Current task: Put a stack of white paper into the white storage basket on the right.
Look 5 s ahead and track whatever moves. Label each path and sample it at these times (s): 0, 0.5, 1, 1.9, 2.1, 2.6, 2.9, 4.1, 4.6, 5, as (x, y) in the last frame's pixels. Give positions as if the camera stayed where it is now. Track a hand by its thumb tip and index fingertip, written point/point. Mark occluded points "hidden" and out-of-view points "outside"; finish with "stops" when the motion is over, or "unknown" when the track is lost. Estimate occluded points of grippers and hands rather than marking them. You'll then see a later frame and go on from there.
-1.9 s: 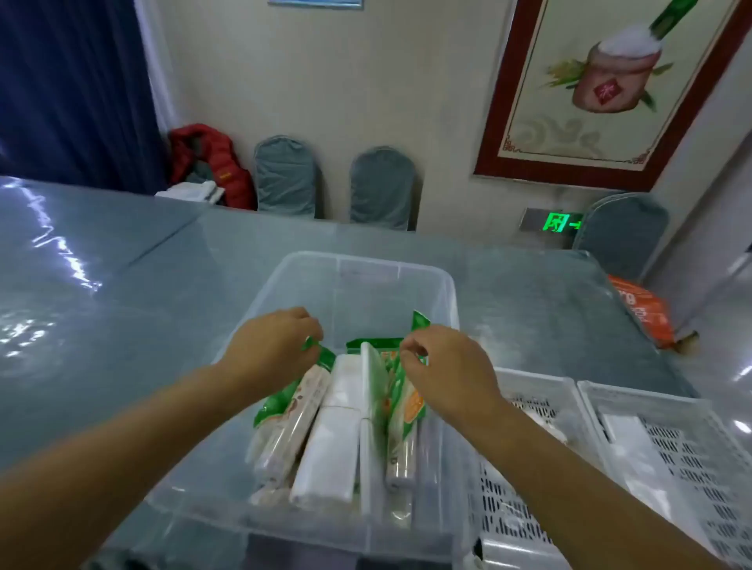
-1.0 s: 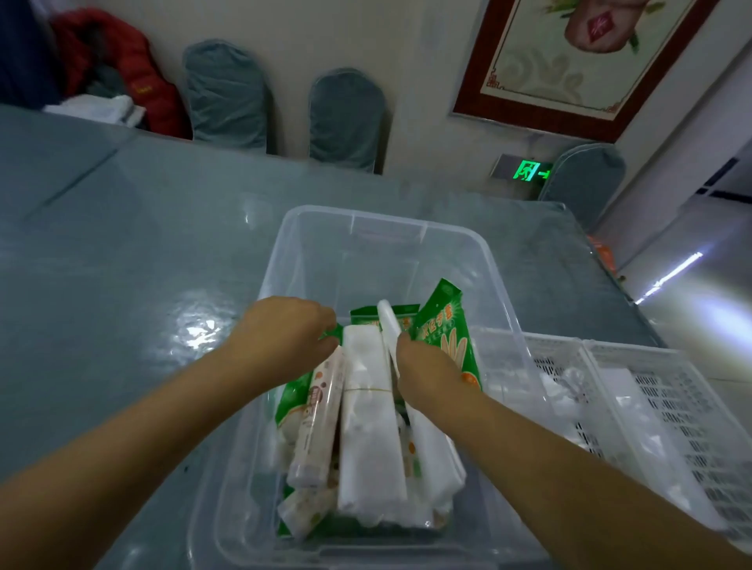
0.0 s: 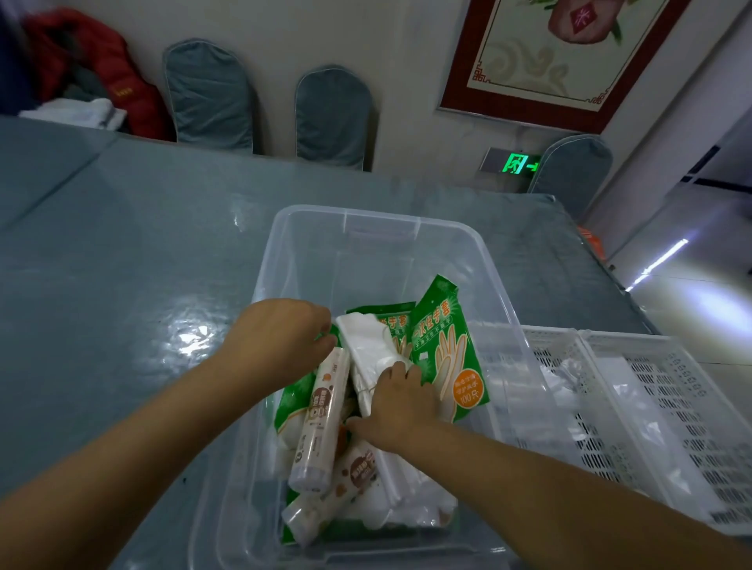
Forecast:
banded stack of white paper: (385, 411) (390, 377) (503, 316) outside outside outside outside (743, 416) (742, 425) outside
folded white plastic bags: (652, 433) (652, 433) (652, 433) (652, 433) (652, 433) (652, 433) (686, 423) (665, 415) (665, 415) (673, 423)
left hand: (334, 327)/(322, 328) (335, 327)/(322, 326) (452, 288)/(434, 284) outside outside (731, 387)/(719, 365) (684, 433)/(702, 437) (715, 469)/(728, 417) (709, 462)/(722, 419) (687, 454)/(689, 426)
right hand: (347, 419)/(386, 375) (386, 380)/(397, 350) (493, 300)/(504, 288) outside outside outside outside (743, 411)/(729, 386) (745, 440)/(742, 413) (740, 421)/(734, 403)

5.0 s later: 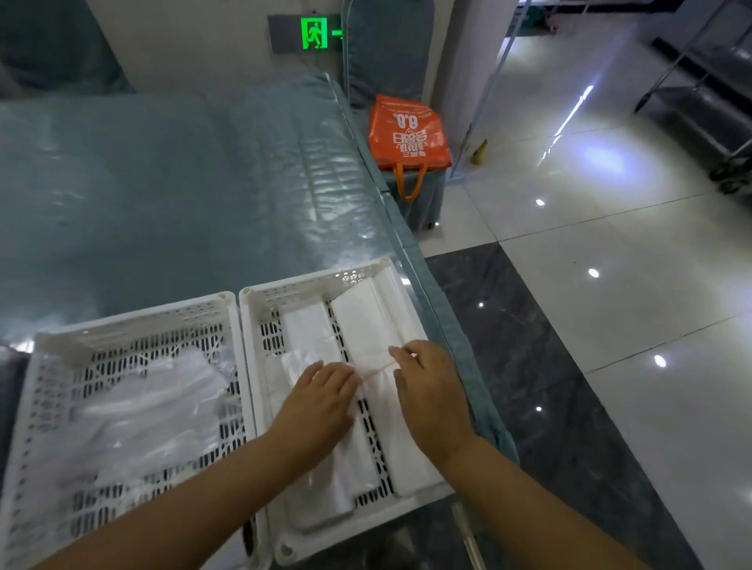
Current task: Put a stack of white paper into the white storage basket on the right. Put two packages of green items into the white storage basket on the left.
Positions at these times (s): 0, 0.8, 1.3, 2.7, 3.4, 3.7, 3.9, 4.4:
banded stack of white paper: (385, 378) (386, 346) stops
folded white plastic bags: (327, 394) (312, 380) (354, 370) stops
left hand: (345, 428)/(357, 388) (297, 440)/(293, 425) (331, 438)/(330, 405) outside outside outside outside outside
right hand: (398, 373)/(395, 350) (318, 407)/(333, 405) (355, 404)/(360, 401) (154, 346)/(161, 357) outside outside outside outside

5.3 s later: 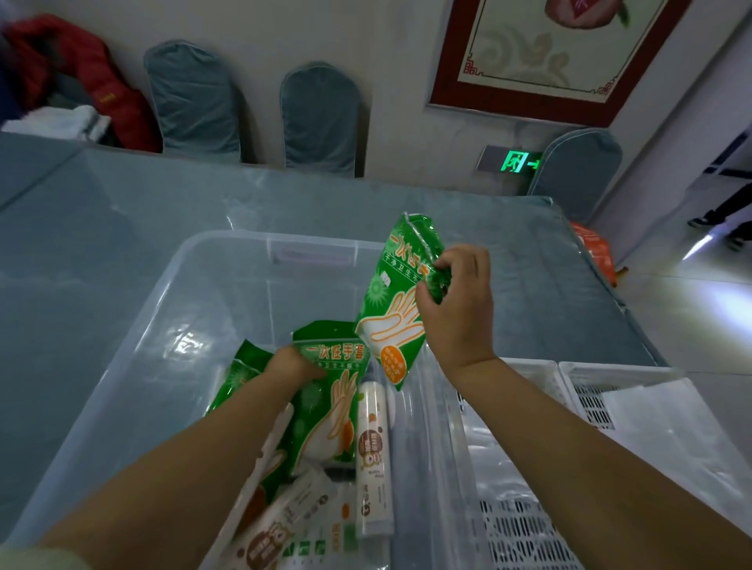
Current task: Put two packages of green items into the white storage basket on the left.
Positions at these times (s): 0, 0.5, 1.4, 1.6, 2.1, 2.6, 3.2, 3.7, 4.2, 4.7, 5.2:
green glove package: (399, 300) (399, 301) (498, 359) (544, 390) (607, 366) (667, 324) (580, 331) (518, 412) (502, 407) (500, 413) (504, 409)
green glove package: (325, 394) (284, 363) (416, 332) (556, 187) (603, 209) (653, 236) (546, 260) (497, 368) (476, 350) (476, 358) (495, 361)
transparent plastic bag: (499, 458) (499, 458) (499, 458) (499, 458) (499, 458) (499, 458) (532, 492) (531, 508) stops
left hand: (324, 377)/(314, 366) (269, 296)/(275, 299) (390, 201)/(442, 243) (532, 288)/(499, 264) (561, 288)/(545, 277) (574, 345)/(536, 332) (540, 488)/(526, 448) (516, 464)/(509, 423) (505, 423)/(505, 374) (514, 450)/(509, 391) (515, 443)/(507, 385)
right hand: (429, 285)/(438, 269) (414, 253)/(453, 229) (541, 252)/(585, 217) (583, 267)/(628, 245) (627, 358)/(611, 345) (660, 329)/(677, 325) (582, 338)/(594, 330) (529, 397)/(511, 366) (511, 385)/(500, 348) (509, 372)/(486, 346) (534, 358)/(526, 355)

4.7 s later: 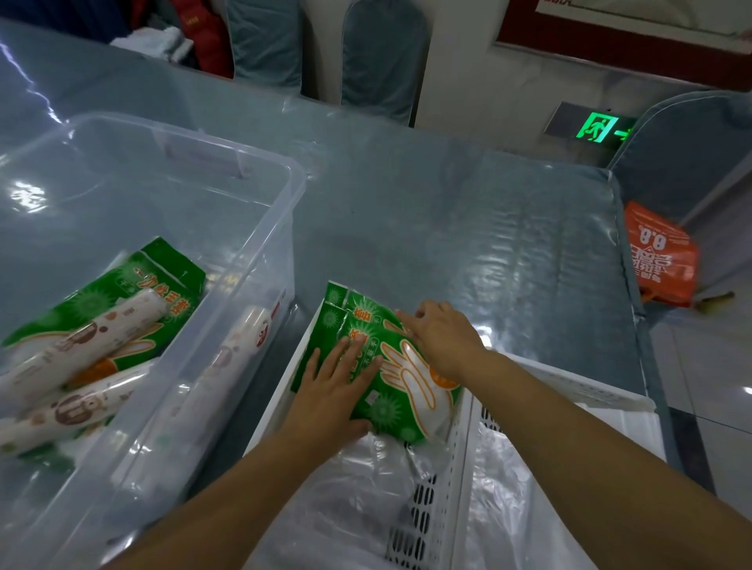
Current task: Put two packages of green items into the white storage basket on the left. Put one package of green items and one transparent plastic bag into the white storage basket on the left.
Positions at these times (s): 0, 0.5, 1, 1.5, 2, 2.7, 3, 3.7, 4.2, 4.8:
green glove package: (370, 310) (390, 319) (391, 320) (402, 328) stops
green glove package: (112, 311) (112, 311) (112, 311) (112, 311) (51, 316) (122, 306) (33, 170) (176, 180) (316, 262) (356, 305)
transparent plastic bag: (358, 488) (358, 488) (358, 488) (358, 488) (358, 488) (358, 488) (358, 488) (358, 488) (325, 475) (374, 437)
left hand: (374, 418)/(380, 351) (377, 411)/(378, 344) (378, 406)/(376, 336) (260, 367)/(272, 320) outside outside outside (135, 159)/(109, 143) (304, 239)/(304, 232) (348, 268)/(355, 259)
right hand: (409, 338)/(395, 303) (442, 329)/(436, 325) (446, 329)/(439, 313) (349, 267)/(330, 260) (46, 251)/(51, 253) (95, 285)/(106, 272) (65, 159)/(48, 151) (357, 434)/(363, 415) (345, 486)/(358, 441) (425, 428)/(424, 425)

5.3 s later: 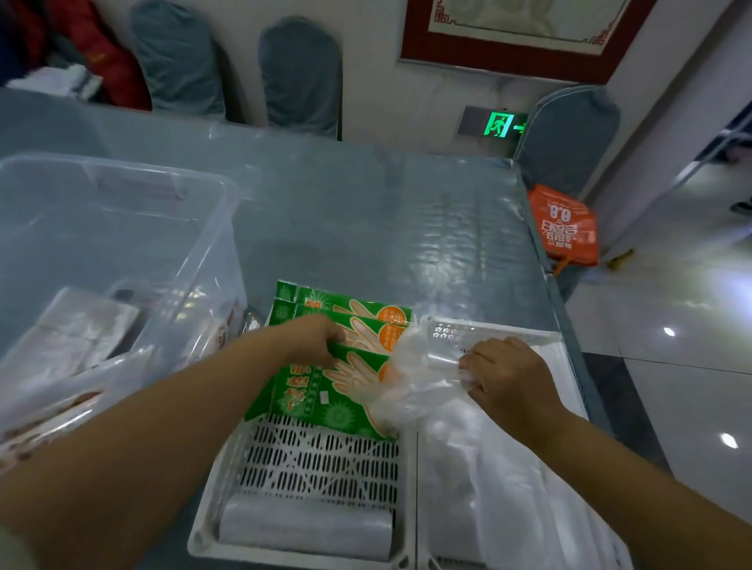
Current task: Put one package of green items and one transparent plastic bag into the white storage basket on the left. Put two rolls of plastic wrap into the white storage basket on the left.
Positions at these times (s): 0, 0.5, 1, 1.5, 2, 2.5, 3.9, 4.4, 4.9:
transparent plastic bag: (423, 376) (403, 380) (329, 347) (331, 345) (342, 353) (340, 340) (327, 352) stops
left hand: (333, 365)/(341, 356) (329, 369)/(308, 322) (234, 318)/(232, 297) (321, 391)/(297, 325) (320, 399)/(323, 362) (314, 369)/(324, 340) (16, 259)/(26, 233) outside outside
right hand: (471, 372)/(469, 371) (449, 369)/(448, 365) (357, 314)/(361, 316) (336, 350)/(347, 310) (366, 369)/(349, 341) (347, 359)/(352, 329) (155, 267)/(138, 263) outside (60, 450)/(28, 369)

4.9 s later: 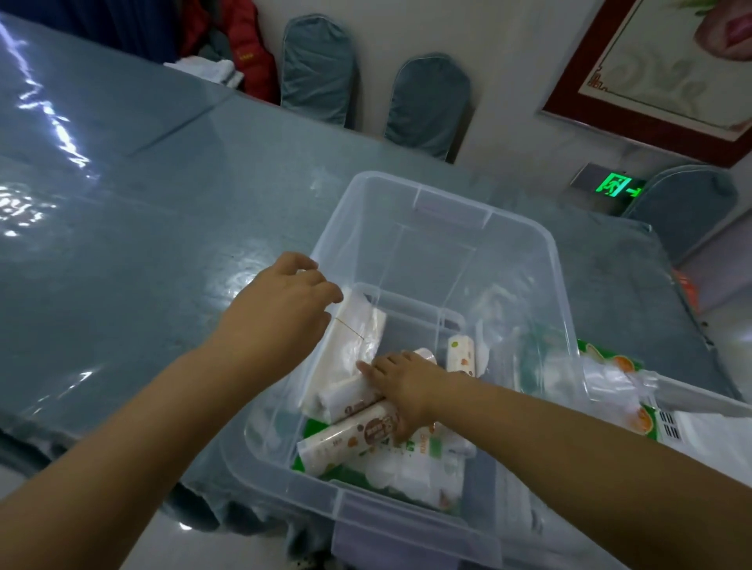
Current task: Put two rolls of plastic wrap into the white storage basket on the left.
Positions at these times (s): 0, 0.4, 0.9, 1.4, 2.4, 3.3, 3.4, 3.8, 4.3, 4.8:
roll of plastic wrap: (374, 385) (386, 380) (502, 285) (728, 346) (588, 504) (610, 453) (609, 447) (616, 429) (580, 464) (595, 472)
roll of plastic wrap: (362, 433) (370, 432) (456, 335) (730, 395) outside (645, 527) (627, 518) (608, 502) (606, 509) (615, 511)
left hand: (329, 304)/(345, 287) (326, 302)/(342, 288) (431, 324)/(409, 256) (706, 334)/(678, 321) (739, 418)/(728, 375) (616, 509)/(619, 487) (610, 521)/(613, 500) (587, 493)/(584, 462) (587, 550)/(589, 515) (611, 521)/(608, 483)
right hand: (394, 440)/(356, 361) (405, 437)/(370, 365) (497, 365)/(505, 265) outside/(720, 325) (599, 514)/(589, 479) (645, 496)/(648, 454) (645, 492)/(648, 448) (652, 477)/(661, 433) (620, 501)/(613, 457) (653, 476)/(650, 456)

